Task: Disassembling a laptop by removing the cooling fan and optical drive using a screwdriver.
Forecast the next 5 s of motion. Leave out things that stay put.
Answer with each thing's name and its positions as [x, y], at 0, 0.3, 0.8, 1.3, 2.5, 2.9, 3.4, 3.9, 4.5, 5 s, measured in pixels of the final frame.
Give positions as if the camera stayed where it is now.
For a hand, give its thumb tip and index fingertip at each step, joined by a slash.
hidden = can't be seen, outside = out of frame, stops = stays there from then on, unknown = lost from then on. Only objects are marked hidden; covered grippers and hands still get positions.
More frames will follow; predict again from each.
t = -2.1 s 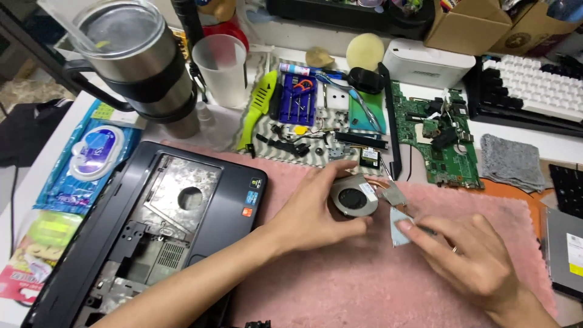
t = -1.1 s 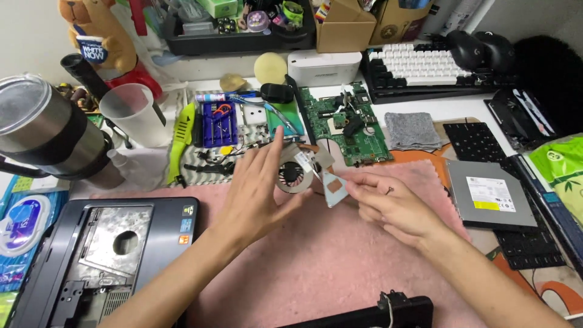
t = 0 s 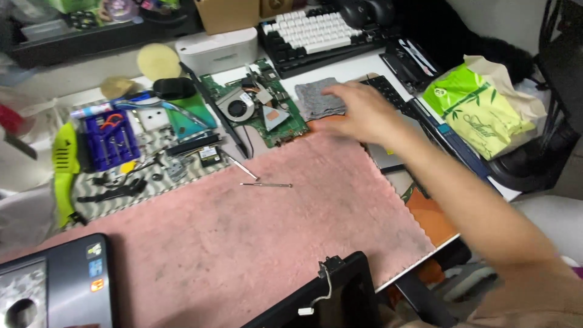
silver optical drive: [394, 150] [394, 150] [394, 123] [227, 229] [218, 234] [224, 239] stops
small metal precision screwdriver: hidden hidden hidden hidden [249, 149] [220, 167] [226, 176] [227, 178] [225, 180] [222, 181]
left hand: [89, 314]/[118, 295] [86, 303]/[115, 290] [149, 278]/[167, 268] [156, 258]/[122, 189] [197, 245]/[168, 176] [195, 242]/[179, 172] [196, 243]/[179, 174] [196, 243]/[181, 176] [196, 241]/[185, 180] [196, 240]/[185, 181]
right hand: [323, 130]/[319, 95] [411, 191]/[362, 116] [412, 168]/[366, 96] [258, 270]/[189, 209] [245, 159]/[233, 163] [216, 174]/[215, 161] [222, 181]/[225, 168] [223, 183]/[227, 170] [218, 184]/[223, 174] [214, 183]/[216, 179]

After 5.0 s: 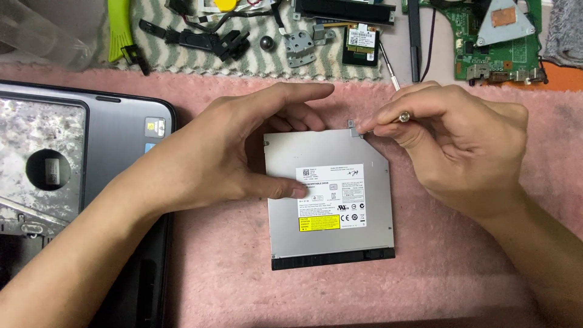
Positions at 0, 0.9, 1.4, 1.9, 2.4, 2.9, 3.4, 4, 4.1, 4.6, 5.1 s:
silver optical drive: [329, 198] [330, 196] [329, 196] [331, 196] [329, 197] [325, 197] [322, 204] [314, 218] [311, 220] [300, 216] [302, 216]
small metal precision screwdriver: [387, 124] [389, 117] [390, 111] [389, 110] [428, 115] [414, 123] [381, 122] [391, 11] outside hidden hidden
left hand: [307, 199]/[330, 93] [305, 197]/[332, 91] [306, 198]/[331, 92] [308, 196]/[333, 93] [305, 197]/[332, 92] [302, 197]/[328, 89] [298, 202]/[328, 85] [301, 196]/[328, 93] [301, 191]/[327, 98] [297, 181]/[325, 117] [298, 179]/[325, 122]
right hand: [370, 117]/[380, 116] [382, 109]/[402, 78] [384, 112]/[406, 71] [383, 109]/[394, 77] [389, 116]/[388, 62] [364, 130]/[364, 89] [368, 136]/[370, 97] [369, 30]/outside outside outside outside

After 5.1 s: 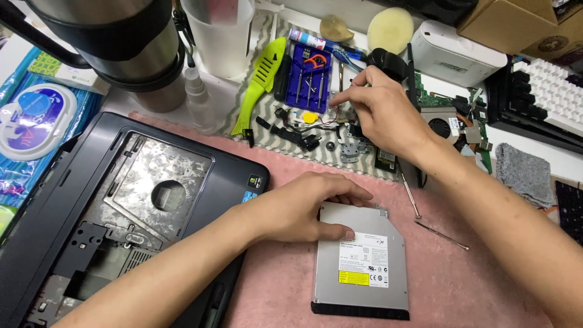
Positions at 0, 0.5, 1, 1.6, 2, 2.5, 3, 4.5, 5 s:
silver optical drive: [361, 261] [359, 261] [360, 261] [360, 260] [352, 257] [346, 253] [346, 250] [351, 249] [358, 251]
small metal precision screwdriver: hidden hidden hidden hidden [387, 157] [341, 197] [341, 197] [338, 203] [333, 204]
left hand: [350, 237]/[371, 202] [351, 238]/[371, 204] [351, 237]/[372, 204] [352, 222]/[371, 201] [336, 155]/[360, 155] [310, 120]/[357, 138] [312, 122]/[357, 140] [314, 127]/[357, 141] [325, 125]/[351, 128]
right hand: [361, 104]/[332, 104] [350, 98]/[334, 88] [341, 101]/[335, 91] [353, 87]/[349, 62] [377, 164]/[372, 159] [335, 201]/[337, 189] [333, 198]/[339, 187] [329, 198]/[339, 185] [331, 205]/[336, 196]

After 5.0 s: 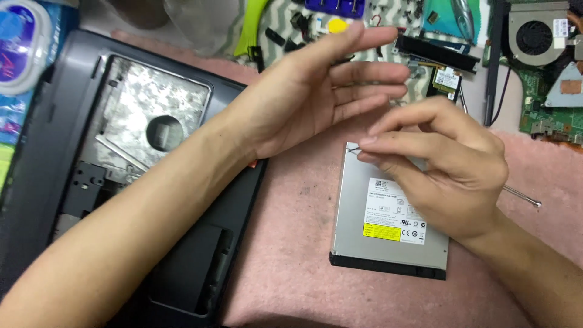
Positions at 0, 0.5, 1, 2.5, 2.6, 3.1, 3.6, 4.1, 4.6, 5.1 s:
silver optical drive: [392, 211] [406, 219] [405, 217] [384, 211] [385, 211] [388, 209] stops
small metal precision screwdriver: [363, 149] [364, 148] [366, 152] [353, 270] [352, 274] [354, 299] [330, 270] hidden hidden hidden
left hand: [357, 27]/[400, 36] [338, 157]/[332, 152] [349, 157]/[354, 155] [357, 157]/[352, 145] [357, 157]/[351, 145] [358, 158]/[351, 145] [357, 157]/[352, 144] [358, 157]/[352, 145] stops
right hand: [360, 150]/[367, 139] [361, 152]/[365, 128] [380, 140]/[375, 117] [349, 274]/[355, 268] [348, 277]/[353, 274] [354, 293]/[343, 293] [349, 280]/[337, 273] [354, 269]/[340, 273] [352, 267]/[341, 263] [380, 244]/[367, 227]

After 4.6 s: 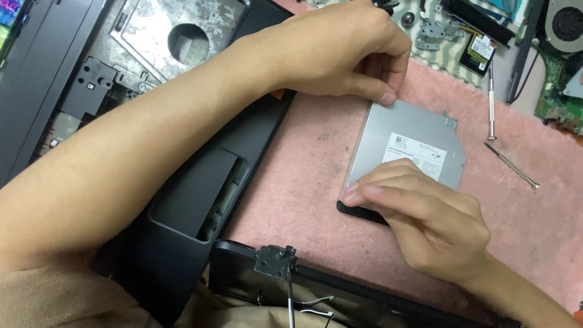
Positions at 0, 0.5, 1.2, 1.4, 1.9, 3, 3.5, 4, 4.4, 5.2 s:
silver optical drive: [406, 162] [404, 163] [408, 162] [406, 163] [431, 171] [431, 171] [431, 171] [431, 171] [431, 171] [500, 173]
small metal precision screwdriver: hidden hidden hidden hidden hidden hidden [477, 123] [475, 118] [555, 86] hidden
left hand: [390, 105]/[386, 93] [391, 103]/[387, 91] [393, 100]/[390, 89] [400, 98]/[397, 88] [470, 135]/[480, 128] outside outside outside [423, 128]/[440, 75] [423, 242]/[551, 96]
right hand: [372, 202]/[369, 189] [404, 183]/[400, 159] [347, 194]/[351, 192] [361, 185]/[368, 179] [489, 130]/[478, 117] [449, 136]/[447, 124] [458, 126]/[453, 114] [459, 127]/[459, 100] [544, 94]/[554, 43] [575, 163]/[520, 130]

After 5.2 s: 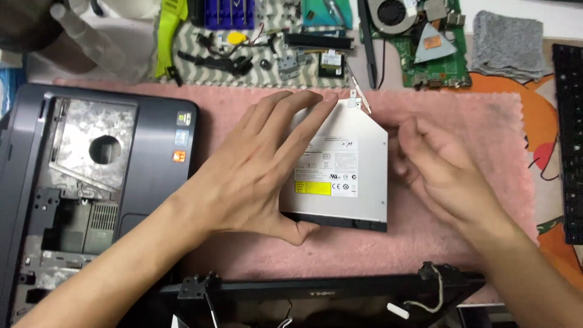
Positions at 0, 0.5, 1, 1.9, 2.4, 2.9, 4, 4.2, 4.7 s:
silver optical drive: [335, 166] [344, 159] [326, 139] [301, 125] [304, 128] [302, 129] [302, 127] [311, 137] [308, 130]
small metal precision screwdriver: hidden hidden hidden [344, 138] [359, 140] [359, 145] [364, 150] stops
left hand: [321, 239]/[330, 102] [342, 210]/[301, 74] [325, 230]/[279, 37] [301, 184]/[257, 48] [302, 195]/[258, 43] [300, 202]/[258, 49] [323, 204]/[254, 61] [328, 212]/[285, 87] [329, 195]/[285, 87]
right hand: [404, 131]/[371, 118] [388, 185]/[337, 114] [332, 232]/[338, 103] [334, 217]/[327, 108] [334, 222]/[341, 107] [336, 228]/[341, 107] [360, 129]/[373, 117] [372, 125]/[379, 122] [391, 114]/[395, 118]

